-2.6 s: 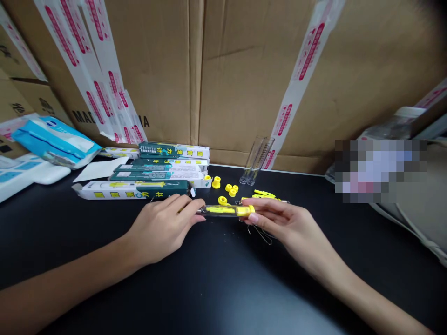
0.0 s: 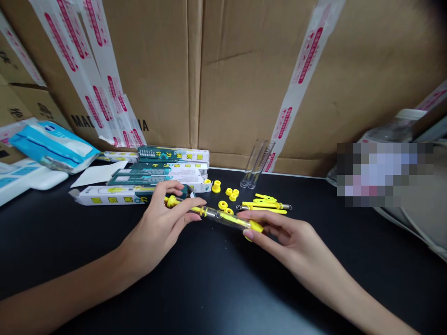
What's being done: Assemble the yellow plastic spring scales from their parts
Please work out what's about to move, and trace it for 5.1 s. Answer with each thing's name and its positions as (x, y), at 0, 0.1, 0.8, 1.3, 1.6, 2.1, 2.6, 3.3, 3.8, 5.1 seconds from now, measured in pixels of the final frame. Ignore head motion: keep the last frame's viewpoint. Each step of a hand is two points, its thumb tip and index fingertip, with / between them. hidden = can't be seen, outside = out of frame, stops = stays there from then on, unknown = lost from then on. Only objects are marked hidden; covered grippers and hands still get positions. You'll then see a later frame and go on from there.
clear tube spring scale body with yellow rod: (212, 213) (212, 214) (211, 208) (210, 210) (210, 210) (211, 208) (211, 210) (210, 204) (211, 205) (213, 209)
yellow flanged end cap: (255, 227) (255, 226) (265, 224) (265, 223) (269, 217) (272, 215) (267, 208) (262, 212) stops
right hand: (242, 229)/(236, 219) (244, 229)/(238, 214) (256, 226)/(254, 218) (254, 225)/(252, 219) (262, 219)/(257, 217) (267, 214)/(262, 214) (262, 211)/(258, 201) (261, 216)/(252, 203) (261, 216)/(252, 200) (258, 216)/(256, 201)

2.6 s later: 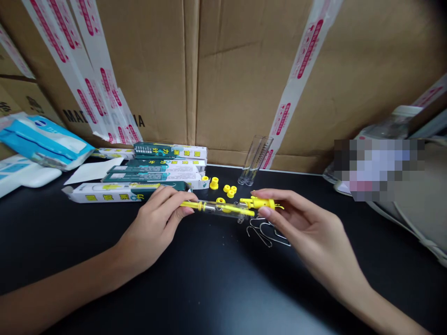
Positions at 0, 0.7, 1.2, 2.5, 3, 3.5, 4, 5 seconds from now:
clear tube spring scale body with yellow rod: (208, 207) (208, 200) (208, 201) (210, 206) (212, 207) (211, 211) (211, 210) (209, 218)
yellow flanged end cap: (265, 204) (260, 208) (259, 208) (257, 208) (255, 210) (250, 216) (251, 214) (247, 218)
left hand: (188, 204)/(198, 201) (185, 200)/(195, 196) (185, 201)/(196, 196) (190, 205)/(198, 200) (192, 207)/(199, 202) (193, 210)/(201, 206) (191, 210)/(200, 203) (200, 223)/(195, 214)
right hand: (260, 207)/(256, 197) (258, 212)/(249, 199) (258, 212)/(250, 196) (255, 212)/(253, 197) (251, 215)/(253, 201) (247, 222)/(246, 206) (248, 221)/(247, 206) (243, 227)/(250, 214)

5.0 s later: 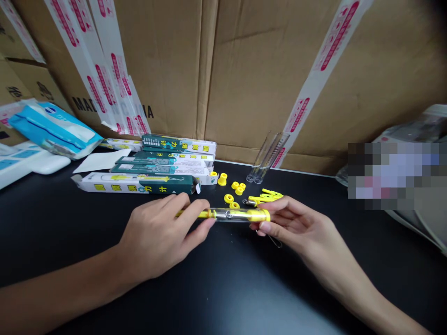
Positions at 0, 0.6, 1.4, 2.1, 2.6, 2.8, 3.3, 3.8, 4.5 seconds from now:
clear tube spring scale body with yellow rod: (220, 214) (220, 206) (219, 208) (218, 208) (220, 209) (222, 207) (223, 212) (221, 229) (221, 237)
left hand: (211, 218)/(204, 209) (206, 208)/(207, 196) (203, 203)/(208, 197) (199, 202)/(206, 195) (199, 202)/(208, 195) (202, 205)/(211, 199) (208, 215)/(216, 203) (216, 245)/(229, 217) (213, 242)/(218, 235)
right hand: (257, 225)/(263, 212) (261, 222)/(265, 206) (265, 209)/(257, 210) (265, 217)/(254, 205) (266, 217)/(257, 213) (268, 216)/(259, 210) (266, 211)/(255, 202) (268, 216)/(261, 215) (263, 227)/(263, 235)

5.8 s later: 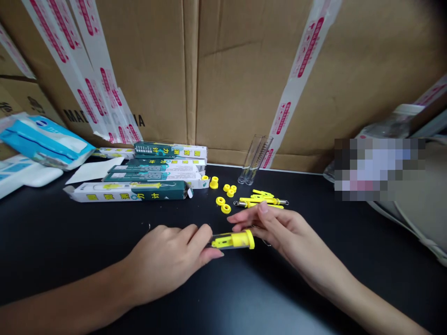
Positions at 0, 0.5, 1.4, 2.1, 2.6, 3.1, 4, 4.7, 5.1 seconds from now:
clear tube spring scale body with yellow rod: (208, 243) (219, 247) (211, 243) (214, 234) (230, 207) (232, 202) (234, 198) (236, 203) (238, 206)
yellow flanged end cap: (244, 240) (255, 244) (239, 215) (247, 210) (268, 194) (270, 194) (272, 191) (271, 190) (275, 189)
left hand: (218, 251)/(202, 247) (230, 258)/(211, 251) (209, 249)/(225, 230) (203, 228)/(210, 221) (198, 224)/(203, 221) (198, 218)/(190, 215) (197, 213)/(195, 211) (199, 223)/(191, 223) (198, 231)/(189, 229)
right hand: (255, 204)/(235, 219) (259, 201)/(228, 201) (237, 218)/(238, 204) (243, 213)/(243, 200) (264, 194)/(266, 184) (267, 195)/(268, 184) (269, 192)/(270, 182) (272, 191)/(274, 188) (271, 191)/(275, 175)

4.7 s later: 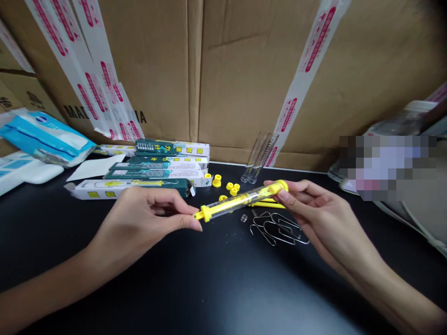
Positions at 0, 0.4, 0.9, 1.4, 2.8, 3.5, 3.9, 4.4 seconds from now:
clear tube spring scale body with yellow rod: (241, 201) (243, 204) (244, 217) (242, 210) (234, 202) (226, 205) (224, 208) (214, 225)
yellow flanged end cap: (278, 188) (282, 188) (277, 191) (281, 187) (279, 193) (267, 201) (269, 202) (255, 218)
left hand: (204, 222)/(195, 221) (202, 229)/(193, 228) (200, 244)/(225, 224) (201, 236)/(220, 219) (198, 213)/(210, 197) (193, 210)/(206, 204) (209, 212)/(209, 201) (217, 225)/(214, 219)
right hand: (279, 189)/(280, 187) (278, 189)/(281, 173) (273, 193)/(268, 178) (276, 192)/(273, 175) (273, 201)/(270, 182) (262, 209)/(263, 188) (267, 213)/(265, 189) (251, 233)/(245, 203)

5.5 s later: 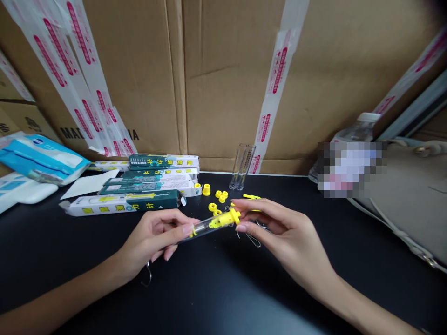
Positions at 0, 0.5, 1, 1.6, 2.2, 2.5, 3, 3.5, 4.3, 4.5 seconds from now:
clear tube spring scale body with yellow rod: (196, 230) (186, 214) (187, 213) (185, 213) (189, 217) (193, 225) (194, 230) (196, 233) (195, 233) (194, 228)
yellow flanged end cap: (229, 218) (212, 195) (213, 195) (211, 192) (217, 200) (225, 212) (227, 219) (229, 224) (229, 222) (227, 217)
small yellow plastic nut: (225, 195) (225, 195) (225, 195) (225, 195) (236, 189) (238, 207) (237, 216) (240, 221) (241, 218) (238, 214)
left hand: (197, 226)/(193, 235) (186, 210)/(187, 213) (187, 209)/(188, 211) (186, 207)/(186, 210) (192, 214)/(191, 214) (194, 223)/(196, 225) (196, 228)/(197, 231) (198, 229)/(200, 232) (196, 229)/(200, 231) (195, 225)/(199, 227)
right hand: (236, 226)/(235, 204) (234, 214)/(234, 202) (215, 219)/(221, 209) (235, 193)/(227, 191) (237, 192)/(232, 187) (240, 212)/(237, 202) (238, 219)/(234, 212) (239, 213)/(246, 238) (245, 213)/(241, 225) (238, 220)/(234, 208)

